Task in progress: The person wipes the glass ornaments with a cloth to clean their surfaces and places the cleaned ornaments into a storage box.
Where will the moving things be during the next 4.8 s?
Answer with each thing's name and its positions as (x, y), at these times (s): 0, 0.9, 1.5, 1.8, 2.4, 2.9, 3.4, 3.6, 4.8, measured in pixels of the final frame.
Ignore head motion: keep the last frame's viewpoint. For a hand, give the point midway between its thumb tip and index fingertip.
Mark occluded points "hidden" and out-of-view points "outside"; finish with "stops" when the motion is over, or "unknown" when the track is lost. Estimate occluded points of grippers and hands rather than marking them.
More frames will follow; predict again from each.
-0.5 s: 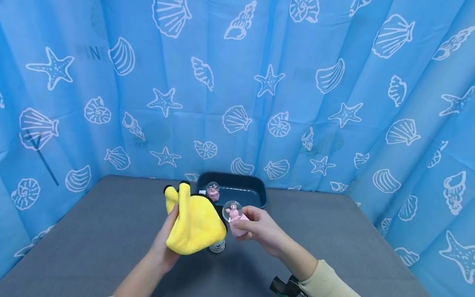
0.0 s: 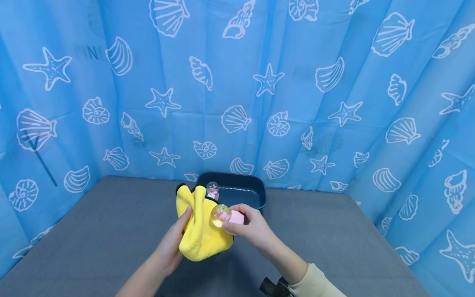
yellow cleaning cloth: (201, 226) (199, 222) (196, 219) (200, 220) (209, 221) (207, 219) (203, 218) (203, 217) (204, 223)
glass snow globe with pink base: (227, 217) (219, 222) (215, 227) (215, 226) (230, 217) (229, 218) (227, 218) (226, 218) (224, 226)
right hand: (228, 219) (215, 223) (216, 226) (218, 227) (227, 216) (229, 217) (233, 216) (231, 215) (226, 225)

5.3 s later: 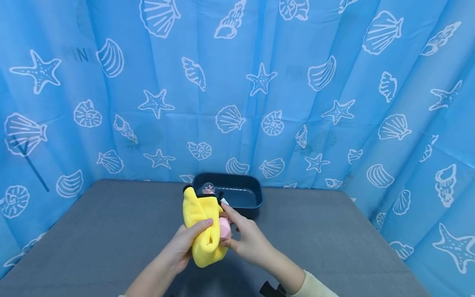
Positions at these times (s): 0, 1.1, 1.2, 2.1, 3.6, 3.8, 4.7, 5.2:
left hand: (215, 219) (205, 212) (205, 211) unknown

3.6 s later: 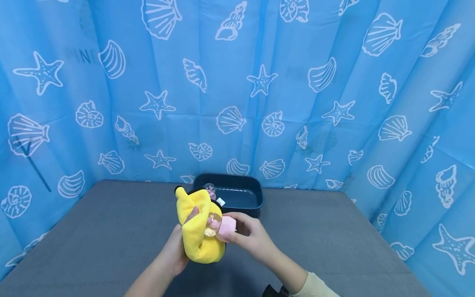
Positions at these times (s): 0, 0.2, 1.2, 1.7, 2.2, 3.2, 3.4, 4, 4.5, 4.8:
yellow cleaning cloth: (199, 225) (202, 226) hidden hidden hidden (206, 232) (207, 233) (202, 230) stops
right hand: (225, 225) (223, 226) (220, 230) (225, 226) (217, 233) (222, 223) (226, 220) (217, 231) (214, 236) (219, 233)

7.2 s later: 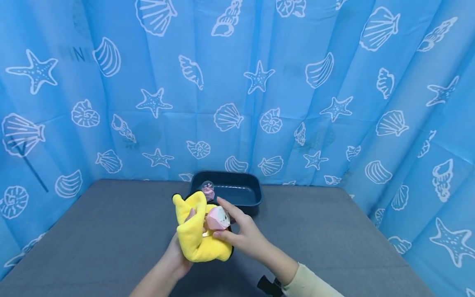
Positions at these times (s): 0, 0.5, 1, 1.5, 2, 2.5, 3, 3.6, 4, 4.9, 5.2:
glass snow globe with pink base: (216, 220) (222, 216) (237, 208) (227, 217) (227, 223) (223, 228) (222, 234) (225, 227) (222, 221) (228, 229) (228, 230)
right hand: (219, 217) (225, 213) (238, 202) (224, 216) (221, 224) (218, 228) (220, 226) (228, 219) stops

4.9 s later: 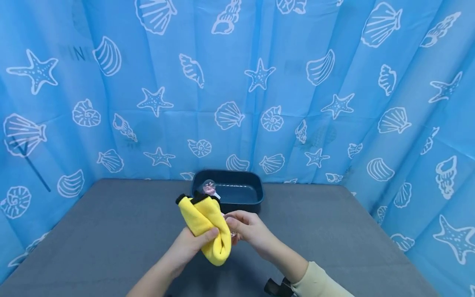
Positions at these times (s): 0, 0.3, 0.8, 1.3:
left hand: (221, 221) (218, 217) (215, 213) (214, 213)

